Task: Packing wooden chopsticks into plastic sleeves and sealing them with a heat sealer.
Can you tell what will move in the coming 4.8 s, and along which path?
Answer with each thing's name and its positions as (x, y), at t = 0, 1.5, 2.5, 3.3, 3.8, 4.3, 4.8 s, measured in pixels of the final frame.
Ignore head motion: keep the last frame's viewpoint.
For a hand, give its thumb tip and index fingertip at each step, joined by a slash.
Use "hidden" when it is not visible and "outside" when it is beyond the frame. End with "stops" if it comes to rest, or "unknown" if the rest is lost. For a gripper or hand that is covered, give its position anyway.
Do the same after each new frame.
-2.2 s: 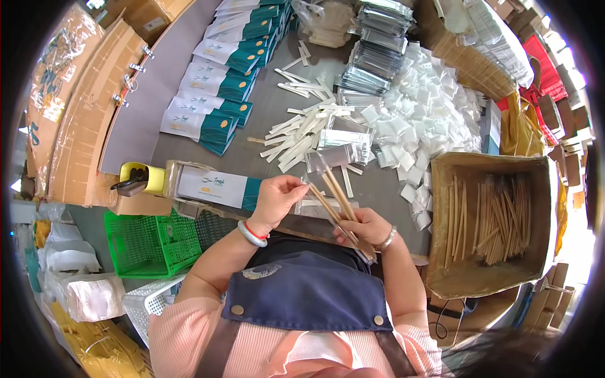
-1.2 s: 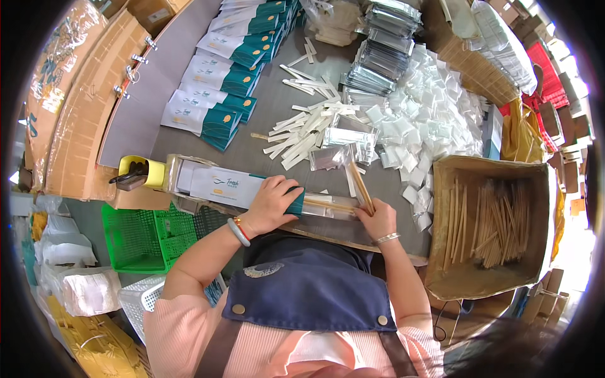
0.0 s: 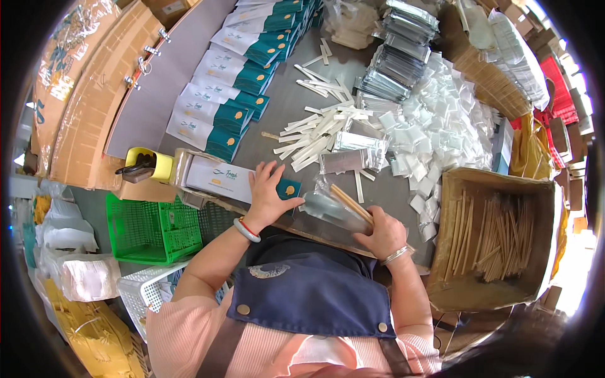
metal guide scoop: (335, 212) (321, 207) (335, 212) stops
bunch of wrapped chopsticks: (354, 206) (330, 193) (408, 183) (367, 202) (356, 207) (381, 212) (340, 195)
wrapped chopstick pair: hidden hidden hidden hidden (337, 208) (343, 214) (323, 205)
flat clear packet: (342, 162) (342, 162) (350, 159) (337, 214) (331, 210) (331, 210) hidden
left hand: (300, 201)/(283, 167) (290, 182)/(286, 158) (335, 165)/(340, 152) (326, 208)/(334, 197) (317, 189)/(318, 188) (299, 215)/(305, 202) (295, 218)/(306, 187)
right hand: (355, 234)/(370, 211) (336, 217)/(349, 195) (392, 194)/(408, 195) (363, 218)/(355, 209) (351, 229)/(343, 229) (380, 223)/(380, 221) (348, 211)/(347, 205)

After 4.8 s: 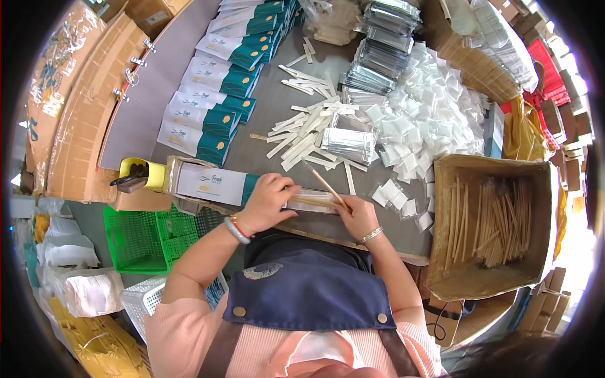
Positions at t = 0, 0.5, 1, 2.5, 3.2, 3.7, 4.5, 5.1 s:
white and teal pouch: (228, 186) (243, 191) (245, 191) (196, 123) stops
bunch of wrapped chopsticks: (331, 191) (346, 191) (331, 200) (406, 183) (396, 180) (363, 190) (334, 209) (329, 204)
flat clear packet: hidden hidden hidden hidden (347, 140) (323, 171) (323, 204) (323, 204)
small white sachet: hidden hidden hidden (398, 198) (386, 190) (332, 209) hidden hidden
left hand: (288, 217)/(296, 185) (296, 218)/(303, 187) (297, 216)/(310, 205) (291, 155)/(289, 155) (337, 142)/(336, 129) (312, 165)/(318, 156) (292, 196)/(291, 192) (291, 215)/(298, 187)
right hand: (340, 205)/(339, 200) (341, 202)/(349, 201) (332, 223)/(342, 197) (390, 199)/(406, 190) (386, 196)/(397, 185) (358, 203)/(355, 190) (369, 222)/(368, 221) (355, 209)/(360, 205)

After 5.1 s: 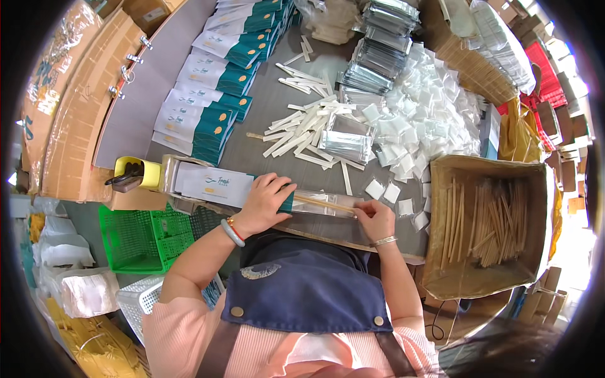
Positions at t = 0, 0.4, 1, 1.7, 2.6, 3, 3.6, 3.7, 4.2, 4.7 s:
white and teal pouch: (233, 188) (242, 190) (195, 121) stops
bunch of wrapped chopsticks: (453, 221) (453, 221) (453, 221) (453, 221) (444, 203) (406, 193) (404, 197) (383, 191) (352, 183) (344, 197)
flat clear packet: hidden hidden hidden hidden hidden hidden (352, 141) (356, 140) (323, 189) (324, 203)
small white sachet: hidden hidden hidden hidden (402, 208) (398, 212) (392, 219) (383, 217) (327, 202) hidden
paper-wrapped toothpick: hidden hidden hidden hidden (286, 142) (291, 153) (338, 144) (345, 141) (318, 185) hidden
left hand: (289, 215)/(296, 187) (299, 213)/(313, 194) (284, 194)/(267, 163) (278, 166)/(275, 149) (275, 154)/(276, 148) (276, 154)/(278, 149) (332, 148)/(332, 134) (334, 146)/(331, 135) (309, 195)/(312, 183) (309, 188)/(311, 179)
right hand: (352, 209)/(357, 205) (317, 207)/(322, 195) (349, 220)/(363, 196) (352, 200)/(372, 174) (430, 223)/(439, 219) (395, 219)/(406, 209) (389, 220)/(401, 220) (373, 215)/(382, 214) (352, 209)/(347, 202) (342, 222)/(338, 223)

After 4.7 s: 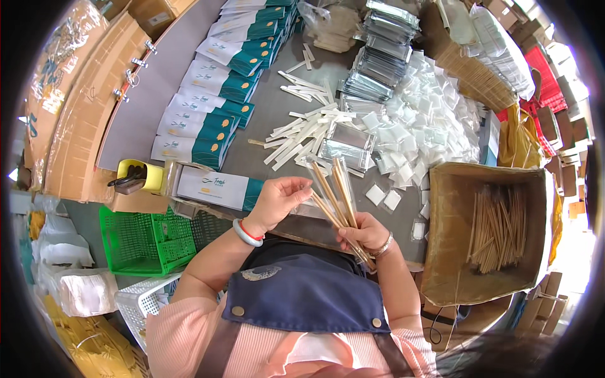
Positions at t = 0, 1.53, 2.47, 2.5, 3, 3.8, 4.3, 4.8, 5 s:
metal guide scoop: (310, 208) (310, 208) (310, 208) (310, 208) (310, 208) (327, 206) (306, 206) (327, 210) (327, 210)
white and teal pouch: (225, 189) (225, 189) (225, 192) (226, 191) (242, 191) (197, 118) stops
bunch of wrapped chopsticks: (342, 203) (381, 191) (362, 195) (357, 195) (308, 180) (342, 199) (326, 189) (399, 183) (413, 189)
left hand: (309, 194)/(311, 185) (309, 217)/(311, 209) (278, 220)/(288, 198) (281, 220)/(291, 197) (299, 220)/(310, 194) (287, 203)/(270, 172) (286, 184)/(278, 164) (276, 161)/(272, 159) (274, 159)/(271, 159)
right hand: (340, 228)/(337, 229) (369, 211)/(369, 207) (363, 214)/(367, 215) (357, 213)/(362, 214) (309, 210)/(312, 202) (353, 230)/(365, 207) (330, 212)/(343, 195) (386, 207)/(403, 197) (395, 209)/(403, 210)

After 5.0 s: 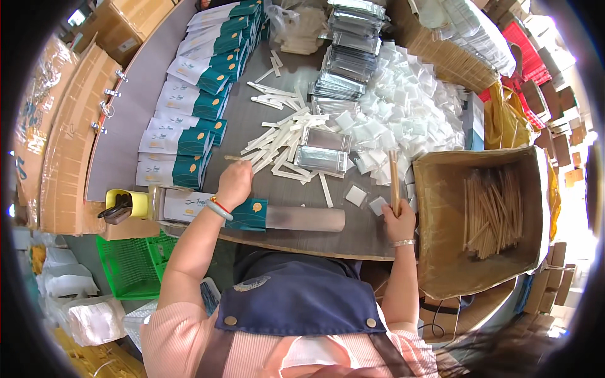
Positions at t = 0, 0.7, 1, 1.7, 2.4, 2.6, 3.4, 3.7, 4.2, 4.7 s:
metal guide scoop: (305, 219) (305, 219) (305, 219) (305, 219) (305, 219) (305, 219) (314, 207) (300, 222) (305, 223) (305, 223)
white and teal pouch: (206, 208) (206, 208) (206, 208) (206, 208) (218, 212) (225, 210) (180, 154) stops
bunch of wrapped chopsticks: (395, 186) (353, 200) (353, 215) (353, 214) (336, 195) (294, 191) (332, 199) (310, 211) (356, 173) (360, 183)
wrapped chopstick pair: hidden hidden (340, 202) (317, 223) (304, 216) hidden hidden hidden hidden hidden
flat clear packet: hidden (323, 148) (312, 221) (305, 220) hidden hidden hidden hidden hidden hidden
small white sachet: (378, 206) (319, 225) hidden hidden hidden hidden hidden hidden hidden hidden
left hand: (252, 173)/(249, 173) (311, 165)/(308, 152) (299, 220)/(299, 206) (270, 219)/(271, 212) (276, 233)/(278, 205) (283, 233)/(288, 207) (276, 217)/(263, 187) (267, 218)/(247, 185) (260, 171)/(255, 166) (301, 165)/(300, 156)
right hand: (381, 207)/(390, 207) (350, 222)/(346, 216) (351, 231)/(341, 225) (357, 235)/(361, 234) (325, 218)/(331, 217) (293, 222)/(296, 212) (337, 228)/(349, 205) (325, 238)/(335, 212) (343, 200)/(357, 184) (355, 204)/(364, 199)

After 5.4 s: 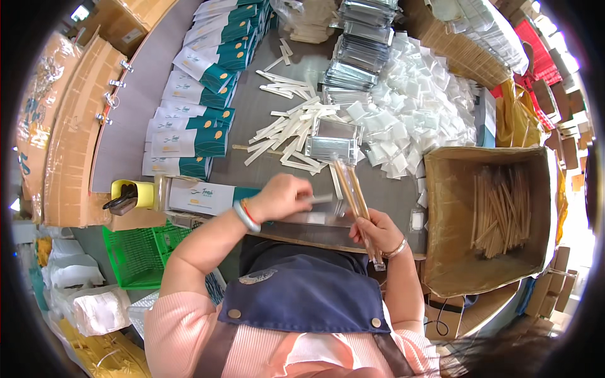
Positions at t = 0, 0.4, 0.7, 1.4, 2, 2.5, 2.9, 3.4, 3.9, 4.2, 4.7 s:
metal guide scoop: (317, 216) (317, 216) (317, 216) (317, 216) (317, 201) (298, 216) (314, 218) stops
white and teal pouch: (217, 198) (217, 198) (217, 198) (234, 202) (193, 135) (184, 118) stops
bunch of wrapped chopsticks: (354, 200) (335, 213) (366, 202) (337, 187) (345, 187) (315, 196) (386, 184) (413, 202) (395, 198) (333, 195) (342, 212)
flat clear packet: (320, 202) (311, 213) (311, 213) hidden hidden hidden hidden hidden hidden hidden hidden
flat clear packet: hidden hidden hidden hidden hidden hidden hidden hidden (338, 148) (336, 149) (321, 218)
paper-wrapped toothpick: hidden hidden hidden hidden hidden hidden hidden (304, 176) (319, 161) (328, 153) (314, 212)
left hand: (310, 200)/(309, 189) (293, 187)/(295, 185) (278, 201)/(277, 197) (289, 225)/(295, 196) (248, 165)/(246, 152) (278, 209)/(257, 175) (305, 195)/(299, 184) (296, 181)/(291, 174) (320, 158)/(320, 151) (324, 155)/(323, 141) (311, 218)/(313, 202)
right hand: (359, 217)/(348, 211) (340, 230)/(330, 232) (364, 225)/(363, 226) (326, 209)/(330, 208) (341, 225)/(357, 205) (322, 229)/(333, 211) (381, 204)/(383, 205) (396, 218)/(407, 212) (380, 219)/(392, 218) (345, 221)/(353, 212) (347, 223)/(339, 222)

